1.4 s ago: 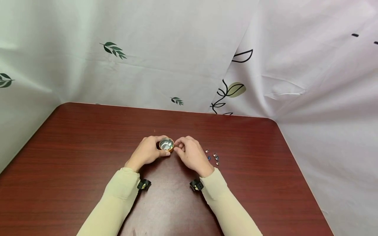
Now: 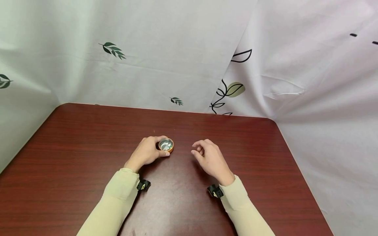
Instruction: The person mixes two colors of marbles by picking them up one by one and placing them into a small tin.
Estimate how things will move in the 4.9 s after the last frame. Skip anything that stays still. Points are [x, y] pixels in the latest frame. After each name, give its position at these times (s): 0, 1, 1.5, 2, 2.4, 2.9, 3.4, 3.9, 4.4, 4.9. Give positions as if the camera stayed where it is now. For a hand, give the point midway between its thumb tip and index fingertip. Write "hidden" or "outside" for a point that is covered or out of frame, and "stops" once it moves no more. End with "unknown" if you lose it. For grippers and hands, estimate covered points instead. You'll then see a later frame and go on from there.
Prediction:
right hand: [190, 151] [203, 156] [208, 159] [213, 163] [214, 165] [215, 166] stops

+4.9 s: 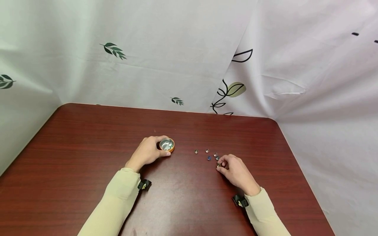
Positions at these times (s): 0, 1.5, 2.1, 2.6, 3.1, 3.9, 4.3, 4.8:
small gold metallic piece: [218, 165] [214, 161] [209, 157] [205, 154] [198, 153] [186, 150] [181, 148] [176, 147]
right hand: [216, 169] [211, 165] [205, 161] [201, 159] [194, 157] [182, 153] [177, 151] [171, 150]

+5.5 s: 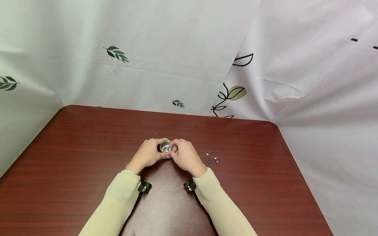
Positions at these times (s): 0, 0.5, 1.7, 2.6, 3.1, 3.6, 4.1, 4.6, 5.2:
right hand: [165, 151] [164, 150] [165, 151] [168, 151] [172, 151] [180, 150] [187, 153] [193, 155] [202, 157]

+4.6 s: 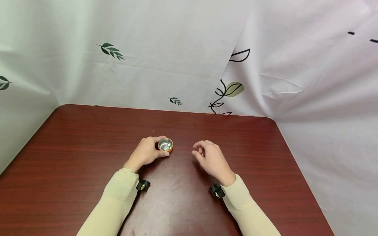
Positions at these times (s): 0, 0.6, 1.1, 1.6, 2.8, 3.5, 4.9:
right hand: [191, 152] [200, 154] [206, 156] [212, 158] [215, 160] stops

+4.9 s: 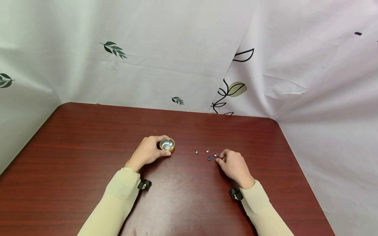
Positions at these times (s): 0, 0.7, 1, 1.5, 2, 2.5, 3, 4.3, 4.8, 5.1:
small blue metallic piece: [219, 157] [219, 155] [217, 154] [215, 153] [210, 152] [205, 149] [200, 148] [190, 146] [185, 146] [181, 145]
right hand: [217, 161] [216, 158] [215, 157] [212, 156] [208, 154] [203, 152] [198, 151] [187, 149] [181, 148] [177, 148]

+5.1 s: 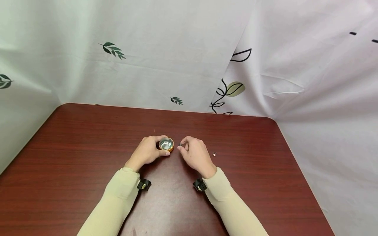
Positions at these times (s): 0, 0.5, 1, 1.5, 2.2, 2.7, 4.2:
small blue metallic piece: [180, 145] [175, 144] [172, 143] [170, 144] [170, 145] [169, 145] hidden
right hand: [176, 147] [171, 146] [167, 145] [165, 145] [164, 146] [164, 146] [176, 144]

